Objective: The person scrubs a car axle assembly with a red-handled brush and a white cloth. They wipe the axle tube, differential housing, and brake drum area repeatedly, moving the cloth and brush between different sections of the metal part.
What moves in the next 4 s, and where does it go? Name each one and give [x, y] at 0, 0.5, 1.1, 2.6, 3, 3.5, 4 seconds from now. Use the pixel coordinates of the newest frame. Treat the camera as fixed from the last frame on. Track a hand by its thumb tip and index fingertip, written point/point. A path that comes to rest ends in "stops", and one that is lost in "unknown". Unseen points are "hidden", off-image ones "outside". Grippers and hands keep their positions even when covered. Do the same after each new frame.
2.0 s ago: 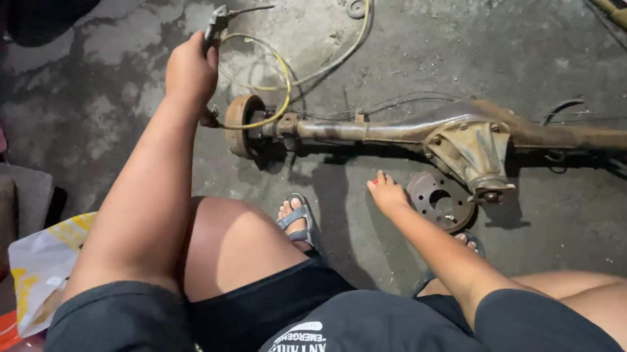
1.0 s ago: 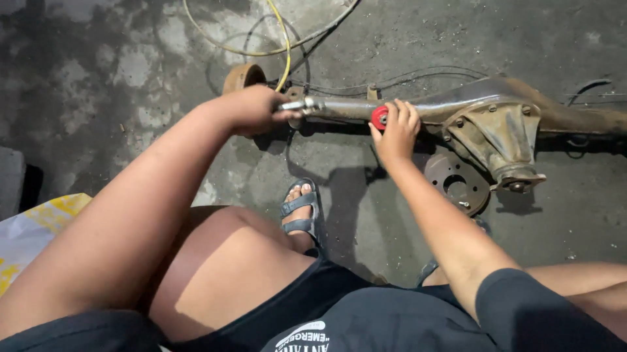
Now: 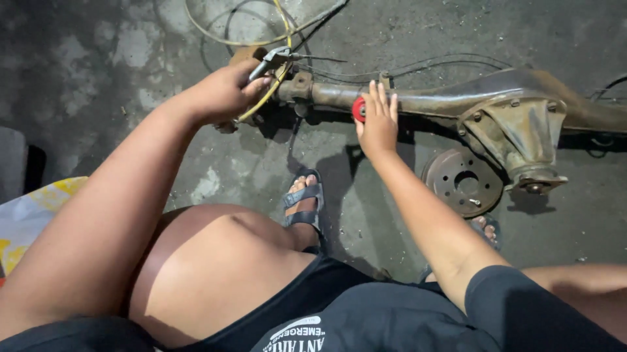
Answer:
metal air blow gun with yellow hose: [270, 62] [267, 67] [284, 85] [305, 83] [296, 55] [298, 69] [296, 60]
red wire cup brush: [361, 109] [351, 111] [373, 108] [427, 102] [432, 98] [428, 82] [415, 81]
left hand: [268, 81]/[263, 85] [273, 97]/[283, 70] [278, 104]/[287, 103] [301, 103]/[306, 102] [295, 76]/[295, 69] [293, 88]/[296, 82] [291, 80]/[294, 83]
right hand: [359, 121]/[362, 96] [349, 126]/[352, 98] [365, 120]/[377, 96] [413, 110]/[434, 87] [418, 107]/[439, 83] [413, 89]/[438, 70] [406, 82]/[427, 74]

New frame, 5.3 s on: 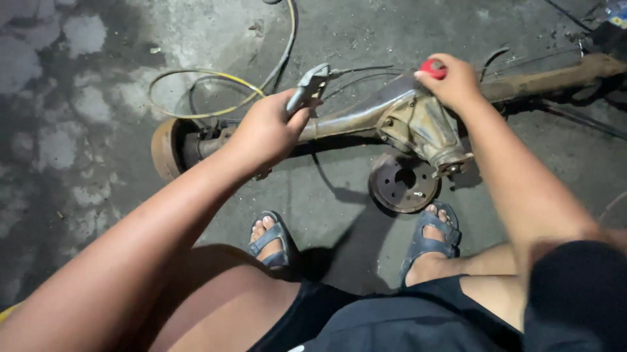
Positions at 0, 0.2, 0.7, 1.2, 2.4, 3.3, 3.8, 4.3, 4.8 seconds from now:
metal air blow gun with yellow hose: [309, 86] [349, 83] [382, 118] [368, 126] [320, 135] [340, 144] [320, 141] [339, 144] [346, 136]
red wire cup brush: [433, 69] [454, 70] [454, 75] [430, 112] [428, 114] [420, 112] [412, 120] [434, 96] [457, 78]
left hand: [310, 109]/[312, 113] [342, 108]/[341, 108] [382, 137]/[382, 121] [360, 152]/[362, 132] [324, 158]/[317, 163] [347, 161]/[339, 173] [330, 159]/[323, 163] [340, 164]/[335, 175] [352, 156]/[345, 168]
right hand: [416, 75]/[427, 62] [440, 68]/[454, 73] [445, 83]/[449, 64] [423, 128]/[420, 102] [419, 128]/[420, 102] [412, 127]/[416, 102] [407, 134]/[406, 110] [427, 111]/[435, 93] [442, 83]/[449, 71]

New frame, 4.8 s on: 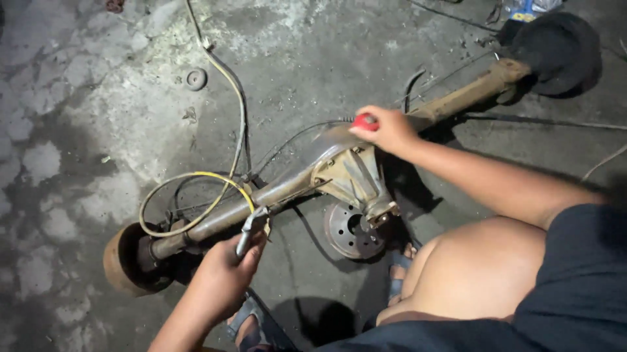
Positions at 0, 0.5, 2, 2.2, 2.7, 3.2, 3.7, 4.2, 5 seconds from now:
metal air blow gun with yellow hose: [251, 230] [242, 224] [346, 213] [339, 215] [286, 229] [262, 245] [258, 251] [250, 256] [246, 245]
red wire cup brush: [365, 123] [342, 125] [399, 149] [403, 144] [399, 127] [365, 133] [351, 142] [323, 174] [323, 143]
left hand: [261, 248]/[257, 261] [247, 245]/[242, 259] [341, 233]/[341, 202] [334, 238]/[335, 206] [285, 254]/[290, 239] [259, 267]/[263, 235] [254, 280]/[259, 260] [246, 284]/[253, 278] [247, 270]/[250, 254]
right hand: [352, 132]/[358, 117] [330, 136]/[333, 116] [390, 155]/[397, 140] [395, 150]/[401, 135] [391, 135]/[401, 109] [357, 148]/[360, 116] [347, 155]/[353, 131] [326, 186]/[324, 164] [322, 158]/[331, 134]

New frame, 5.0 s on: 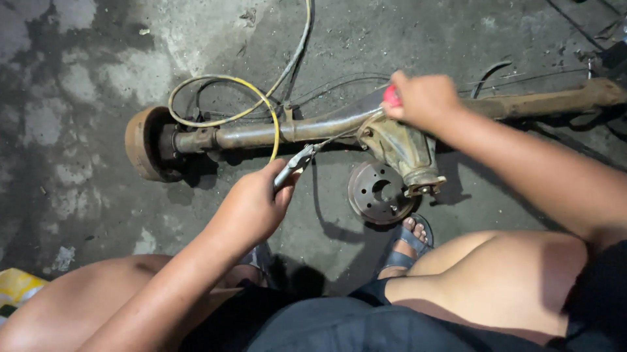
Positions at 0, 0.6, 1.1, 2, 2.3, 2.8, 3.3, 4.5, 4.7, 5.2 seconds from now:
metal air blow gun with yellow hose: [296, 163] [278, 163] [268, 168] [257, 161] [261, 162] [243, 156] [237, 161] [249, 189] [247, 195] [156, 105]
red wire cup brush: [392, 97] [349, 122] [343, 136] [343, 107] [347, 96] [321, 103] [317, 109] [312, 139] [314, 146] [277, 154]
left hand: [290, 187]/[294, 174] [275, 186]/[276, 176] [263, 191]/[267, 179] [247, 187]/[248, 165] [253, 186]/[251, 168] [231, 175]/[231, 163] [227, 181]/[224, 169] [225, 199]/[228, 193] [220, 205]/[223, 201] [143, 136]/[150, 127]
right hand: [385, 112]/[404, 90] [352, 134]/[357, 112] [346, 148]/[339, 125] [341, 121]/[352, 102] [339, 108]/[357, 88] [314, 108]/[334, 95] [311, 121]/[326, 101] [310, 149]/[315, 129] [317, 156]/[316, 138] [284, 162]/[278, 153]

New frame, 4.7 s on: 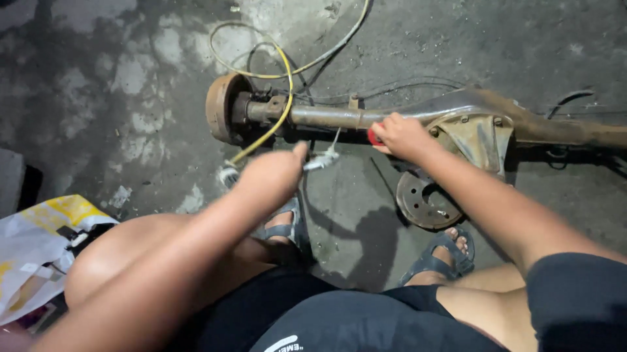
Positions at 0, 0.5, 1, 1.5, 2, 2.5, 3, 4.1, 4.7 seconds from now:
metal air blow gun with yellow hose: [319, 160] [264, 60] [262, 119] [263, 123] [282, 124] [261, 108] [270, 110] [280, 102] [318, 133]
red wire cup brush: [375, 136] [335, 138] [320, 133] [323, 133] [320, 136] [315, 136] [331, 131] [392, 136] [390, 145]
left hand: [295, 163]/[295, 161] [246, 85]/[252, 79] [250, 134]/[247, 131] [245, 136]/[244, 130] [259, 135]/[268, 129] [246, 122]/[247, 116] [252, 123]/[253, 115] [269, 121]/[260, 112] [293, 143]/[294, 134]
right hand: [375, 146]/[379, 128] [340, 148]/[337, 138] [321, 137]/[324, 131] [322, 136]/[330, 132] [316, 138]/[322, 139] [314, 141]/[321, 132] [330, 137]/[335, 123] [380, 140]/[404, 129] [384, 142]/[401, 149]

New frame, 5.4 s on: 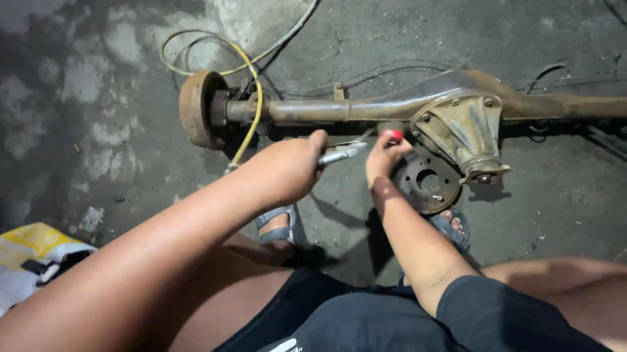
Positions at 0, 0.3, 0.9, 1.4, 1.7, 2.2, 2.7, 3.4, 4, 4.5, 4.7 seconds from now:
metal air blow gun with yellow hose: [340, 154] [353, 174] [367, 163] [360, 179] [369, 177] [372, 170] [382, 189] [388, 174] [341, 167] stops
red wire cup brush: [392, 136] [389, 135] [387, 136] [391, 136] [400, 135] [394, 134] [383, 137] [402, 126] [380, 123] [397, 129] [403, 125]
left hand: [318, 170]/[318, 148] [333, 180]/[329, 172] [343, 160]/[343, 149] [330, 178]/[339, 165] [337, 178]/[346, 161] [340, 168]/[349, 158] [362, 181]/[358, 177] [353, 170]/[366, 158] [306, 170]/[315, 153] [304, 167]/[318, 144] [300, 166]/[318, 144]
right hand: [387, 136]/[400, 141] [388, 133]/[398, 140] [386, 132]/[397, 136] [386, 134]/[402, 137] [395, 133]/[411, 135] [382, 133]/[404, 134] [373, 136]/[398, 133] [390, 126]/[412, 127] [367, 128]/[392, 118] [386, 127]/[404, 131] [395, 123]/[408, 130]

